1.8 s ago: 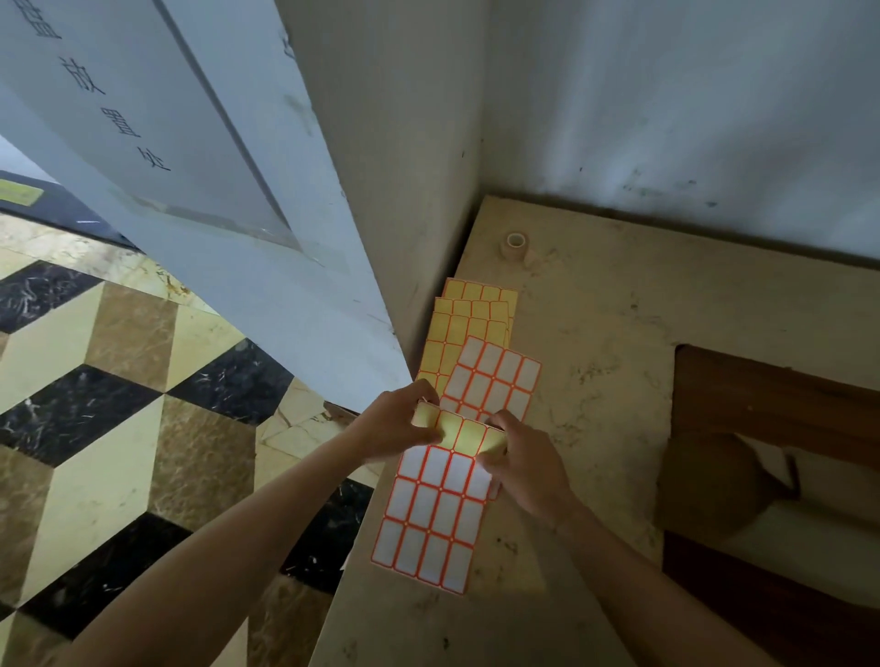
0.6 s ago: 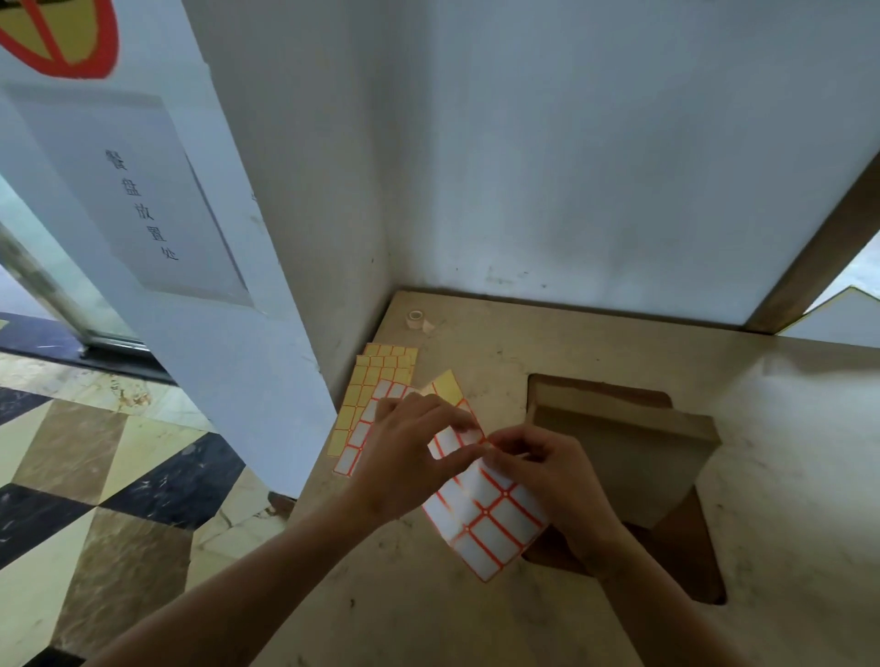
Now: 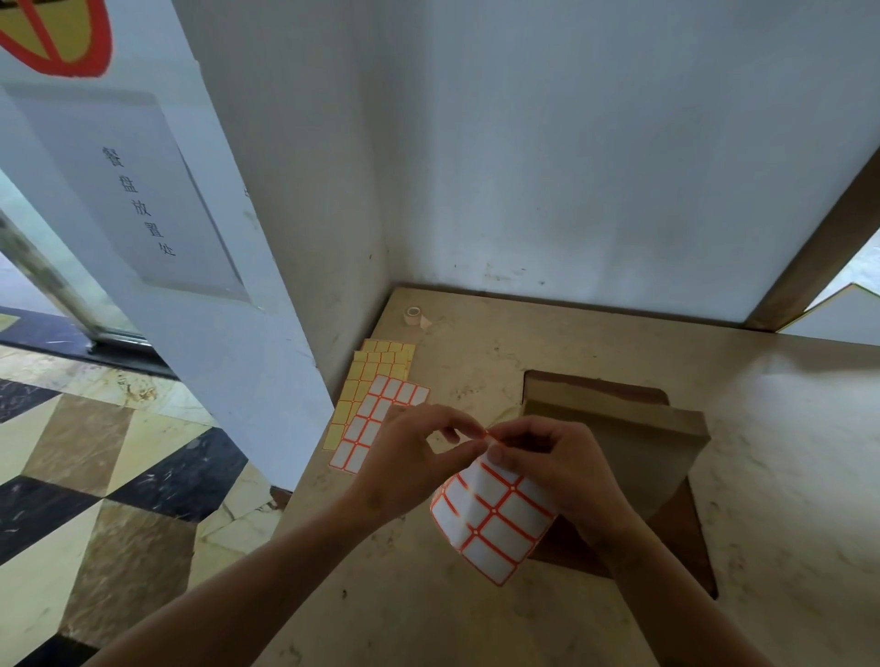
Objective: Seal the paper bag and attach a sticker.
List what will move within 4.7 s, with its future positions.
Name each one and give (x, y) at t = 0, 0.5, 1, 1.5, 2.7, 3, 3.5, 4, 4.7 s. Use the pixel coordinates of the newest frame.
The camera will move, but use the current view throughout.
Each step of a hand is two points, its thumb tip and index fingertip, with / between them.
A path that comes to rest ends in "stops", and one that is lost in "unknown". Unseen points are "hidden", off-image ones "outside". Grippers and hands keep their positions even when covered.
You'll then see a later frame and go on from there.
red-bordered label sheet with yellow top row: (488, 506) (502, 500) (499, 496) (488, 484) (394, 506) (401, 529) stops
small white sticker: hidden hidden hidden (456, 413) (340, 414) (366, 408) (504, 375) (605, 368) (625, 421)
brown paper bag: (623, 450) (623, 450) (623, 450) (623, 450) (623, 450) (623, 450) (593, 455) (587, 457) (586, 479)
left hand: (484, 440)/(484, 431) (488, 440)/(489, 434) (477, 435)/(483, 436) (441, 403)/(445, 409) (334, 403)/(333, 404) (364, 400)/(361, 398) (494, 370)/(498, 368) (589, 360)/(593, 356) (612, 412)/(614, 411)
right hand: (494, 444)/(487, 438) (501, 440)/(488, 433) (499, 444)/(488, 439) (500, 432)/(493, 418) (421, 480)/(417, 474) (427, 469)/(428, 461) (608, 413)/(607, 404) (646, 428)/(639, 413) (649, 466)/(635, 460)

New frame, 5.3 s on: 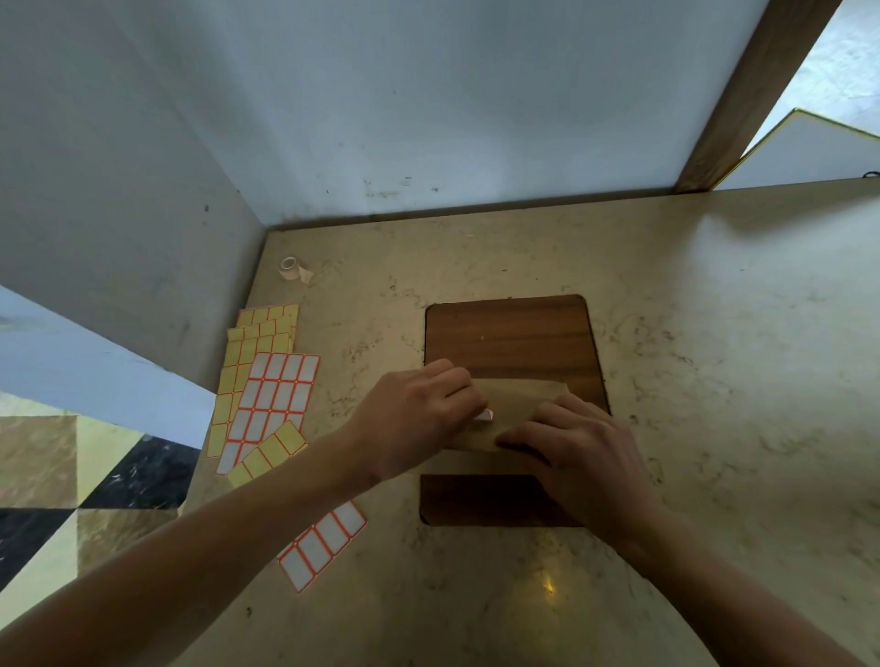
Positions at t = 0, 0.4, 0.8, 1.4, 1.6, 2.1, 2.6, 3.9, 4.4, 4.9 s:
small white sticker: (484, 415) (478, 425) (480, 424) (480, 435) (481, 438) (481, 434) (481, 437) (473, 432) (475, 431) (474, 408)
left hand: (472, 412)/(473, 404) (475, 414)/(476, 408) (474, 411)/(481, 409) (474, 423)/(476, 418) (471, 432)/(476, 423) (471, 422)/(482, 413) (473, 436)/(487, 432) (457, 436)/(461, 426) (465, 432)/(484, 408) (417, 413)/(424, 398)
right hand: (515, 452)/(506, 442) (512, 456)/(504, 441) (505, 438)/(477, 400) (500, 435)/(466, 416) (501, 435)/(469, 419) (498, 431)/(465, 413) (487, 433)/(461, 405) (500, 451)/(467, 410) (498, 442)/(469, 402) (525, 419)/(512, 403)

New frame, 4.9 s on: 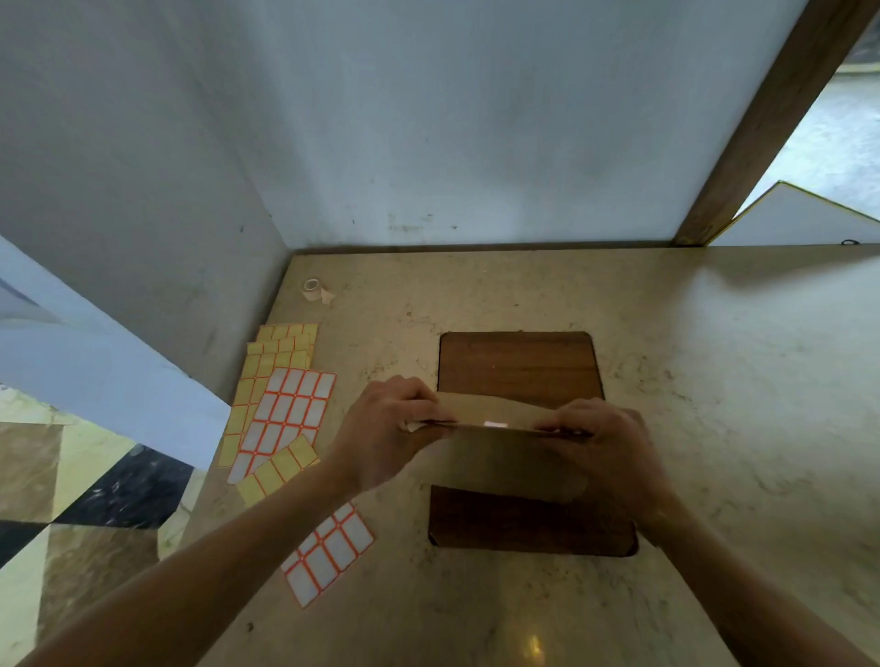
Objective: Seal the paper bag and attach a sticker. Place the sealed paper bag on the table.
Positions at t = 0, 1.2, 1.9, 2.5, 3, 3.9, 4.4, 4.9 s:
brown paper bag: (500, 447) (526, 469) outside hidden hidden hidden hidden hidden
left hand: (442, 427)/(449, 413) (411, 406)/(414, 401) outside unknown
right hand: (544, 438)/(533, 422) (630, 419)/(635, 406) outside unknown

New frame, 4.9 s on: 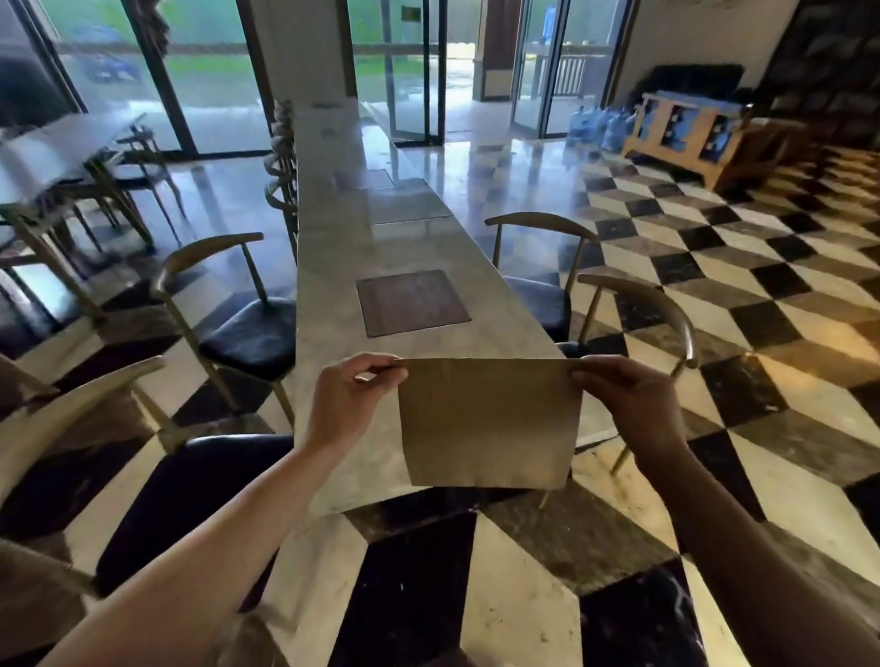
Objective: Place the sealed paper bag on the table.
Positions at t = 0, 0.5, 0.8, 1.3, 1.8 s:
brown paper bag: (490, 422) (463, 332) (451, 311) (433, 326) (428, 340)
left hand: (407, 373)/(406, 364) (393, 313)/(391, 304) (387, 301)/(385, 291) (376, 319)/(374, 311) (378, 338)/(376, 331)
right hand: (573, 376)/(574, 361) (513, 294)/(511, 282) (494, 281)/(492, 271) (474, 302)/(470, 294) (468, 317)/(463, 311)

